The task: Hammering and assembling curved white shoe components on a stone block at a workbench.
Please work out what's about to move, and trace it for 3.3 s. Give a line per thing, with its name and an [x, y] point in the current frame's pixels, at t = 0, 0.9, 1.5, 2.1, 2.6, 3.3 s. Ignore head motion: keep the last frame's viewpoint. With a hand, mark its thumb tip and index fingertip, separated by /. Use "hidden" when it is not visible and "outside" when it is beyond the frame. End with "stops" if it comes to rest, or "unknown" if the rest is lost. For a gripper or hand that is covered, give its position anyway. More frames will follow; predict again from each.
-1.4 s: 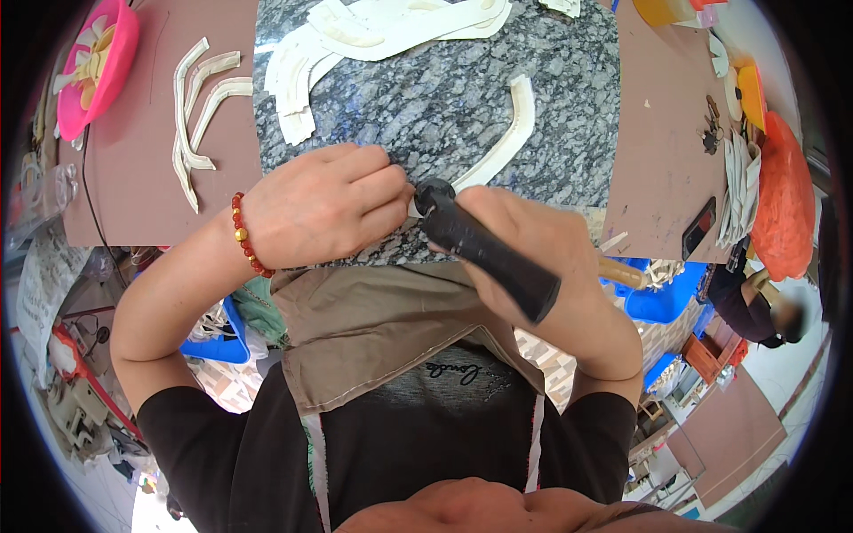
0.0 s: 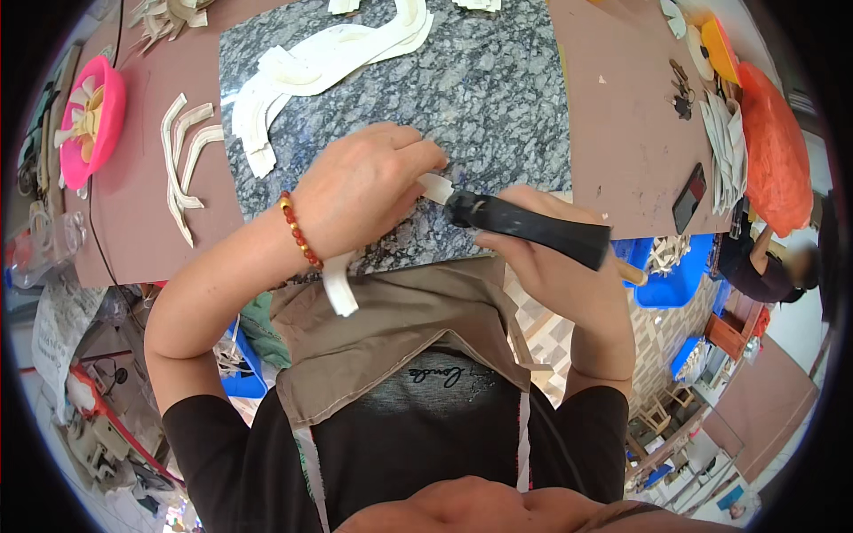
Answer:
black-headed shoe hammer: [530, 227] [530, 209] [510, 205] [493, 212] [489, 199] [460, 238]
curved white shoe strip: [429, 187] [344, 242] [366, 220] [395, 194] [406, 190] [380, 214]
left hand: [412, 188]/[430, 175] [394, 206]/[419, 191] [385, 200]/[396, 180] [379, 211]/[388, 180] [380, 220]/[394, 192] [361, 252]/[367, 222]
right hand: [482, 236]/[501, 218] [477, 216]/[499, 200] [455, 211]/[477, 194] [440, 213]/[455, 193] [431, 207]/[444, 185] [415, 229]/[419, 210]

